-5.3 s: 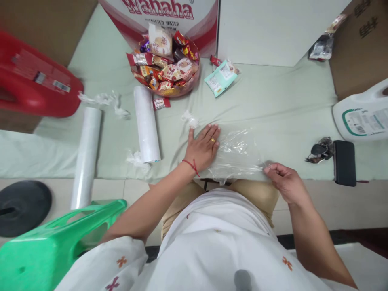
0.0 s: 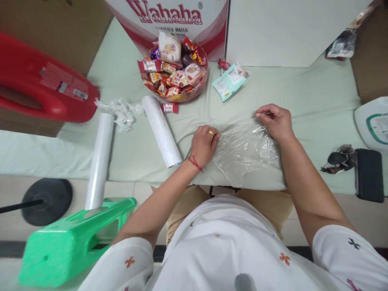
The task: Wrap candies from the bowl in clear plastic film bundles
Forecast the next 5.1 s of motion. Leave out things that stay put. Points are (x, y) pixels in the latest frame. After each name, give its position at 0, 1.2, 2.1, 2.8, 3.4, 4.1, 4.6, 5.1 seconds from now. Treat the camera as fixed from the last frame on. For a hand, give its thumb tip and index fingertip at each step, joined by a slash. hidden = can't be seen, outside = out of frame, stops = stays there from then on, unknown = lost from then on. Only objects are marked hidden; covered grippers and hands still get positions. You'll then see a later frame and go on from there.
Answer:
clear plastic film sheet: (246, 150) (231, 146) (235, 151) (241, 150) (241, 153) (241, 149) (242, 148) (243, 156)
left hand: (218, 134)/(219, 135) (206, 131)/(205, 135) (199, 126)/(199, 126) (229, 143)/(230, 128) (230, 144)/(231, 127) (234, 150)/(233, 130) (234, 151)/(235, 131) (236, 161)/(245, 152)
right hand: (256, 115)/(257, 113) (248, 149)/(241, 151) (223, 191)/(217, 192) (254, 168)/(249, 173) (254, 165)/(257, 173) (236, 107)/(239, 108) (240, 96)/(246, 115) (238, 130)/(242, 123)

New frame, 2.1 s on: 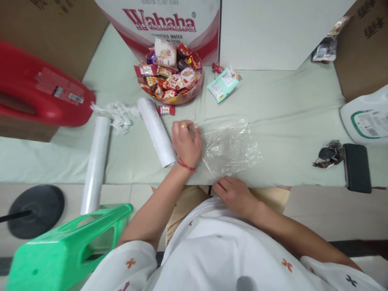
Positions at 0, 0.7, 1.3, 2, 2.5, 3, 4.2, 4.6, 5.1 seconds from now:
clear plastic film sheet: (230, 150) (237, 148) (237, 152) (236, 148) (237, 146) (239, 155) (239, 152) (239, 152) (240, 149)
left hand: (195, 126)/(195, 127) (225, 142)/(225, 128) (226, 143)/(226, 127) (230, 149)/(228, 130) (230, 150)/(230, 130) (232, 159)/(241, 150) stops
right hand: (221, 189)/(215, 191) (249, 165)/(245, 170) (249, 162)/(253, 170) (230, 108)/(233, 108) (234, 97)/(240, 115) (233, 130)/(236, 123) (224, 126)/(230, 118) (230, 112)/(237, 114) (242, 102)/(244, 103)

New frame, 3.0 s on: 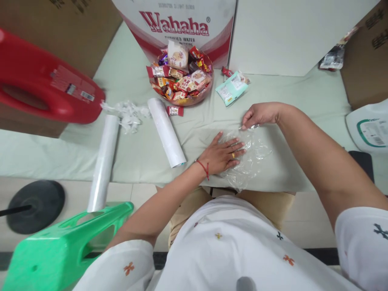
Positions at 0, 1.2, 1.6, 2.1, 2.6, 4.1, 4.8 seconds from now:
clear plastic film sheet: (246, 158) (246, 155) (246, 155) (248, 153) (235, 152) (243, 155) (245, 154)
left hand: (239, 162)/(248, 153) (239, 162)/(247, 153) (239, 162)/(246, 152) (239, 161)/(247, 151) (220, 138)/(215, 136) (237, 161)/(233, 136) (234, 156)/(232, 137)
right hand: (241, 133)/(244, 126) (233, 129)/(239, 122) (239, 115)/(245, 118) (251, 106)/(253, 107) (236, 162)/(234, 147) (261, 177)/(259, 158) (271, 125)/(268, 120)

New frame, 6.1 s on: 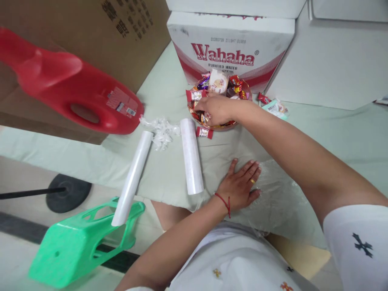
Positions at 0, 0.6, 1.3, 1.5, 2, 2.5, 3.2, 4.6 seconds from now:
dark wrapped candies: hidden (209, 97) (286, 183) (282, 186) (233, 102) (225, 96) hidden (290, 177)
red and orange wrapped candies: hidden (221, 99) (299, 199) (294, 203) (237, 116) hidden hidden hidden
left hand: (262, 192)/(261, 170) (262, 192)/(262, 170) (258, 186)/(262, 170) stops
right hand: (209, 122)/(196, 112) (208, 112)/(203, 98) (287, 191)/(283, 178) (284, 193)/(280, 180) (228, 109)/(233, 111) (218, 99)/(222, 96) (239, 75)/(237, 77) (277, 176)/(279, 168)

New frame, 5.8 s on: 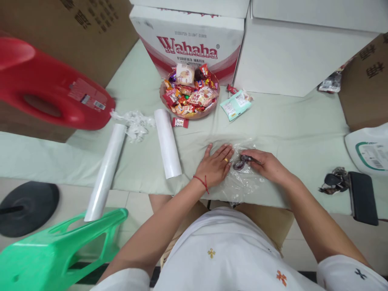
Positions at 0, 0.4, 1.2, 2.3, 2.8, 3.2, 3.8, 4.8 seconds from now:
clear plastic film sheet: (242, 171) (242, 172) (243, 172) (243, 171) (242, 173) (243, 171) (245, 166) (236, 163)
red candy packet with gold lettering: hidden hidden (208, 72) (256, 156) (238, 155) (235, 158) (237, 157) (229, 152)
left hand: (231, 163)/(235, 151) (230, 163)/(235, 151) (230, 164)/(234, 152) (231, 163)/(235, 151) (227, 161)/(233, 149) (228, 158)/(233, 150) (231, 163)/(236, 158) (209, 154)/(210, 152)
right hand: (250, 162)/(239, 154) (251, 161)/(238, 153) (199, 73)/(203, 72) (260, 145)/(262, 152) (239, 145)/(251, 152) (233, 146)/(241, 155) (233, 147)/(228, 144) (235, 150)/(233, 148)

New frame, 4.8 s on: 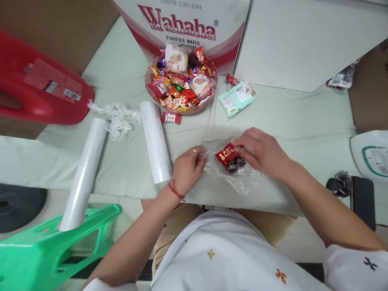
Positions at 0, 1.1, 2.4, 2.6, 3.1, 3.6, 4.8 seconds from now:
clear plastic film sheet: (233, 168) (229, 172) (238, 167) (241, 167) (241, 167) (231, 163) (231, 175)
red candy packet with gold lettering: (226, 154) (221, 165) (227, 162) (227, 155) (226, 155) (224, 155) (219, 175)
left hand: (204, 156)/(205, 153) (194, 188)/(199, 189) (224, 165)/(231, 162) (238, 174)/(244, 168) (237, 173)/(245, 168) (232, 172)/(237, 170) (201, 182)/(212, 168)
right hand: (233, 154)/(232, 151) (248, 200)/(241, 198) (247, 148)/(246, 142) (237, 150)/(238, 149) (237, 152)/(237, 154) (237, 166)/(230, 157) (227, 193)/(220, 187)

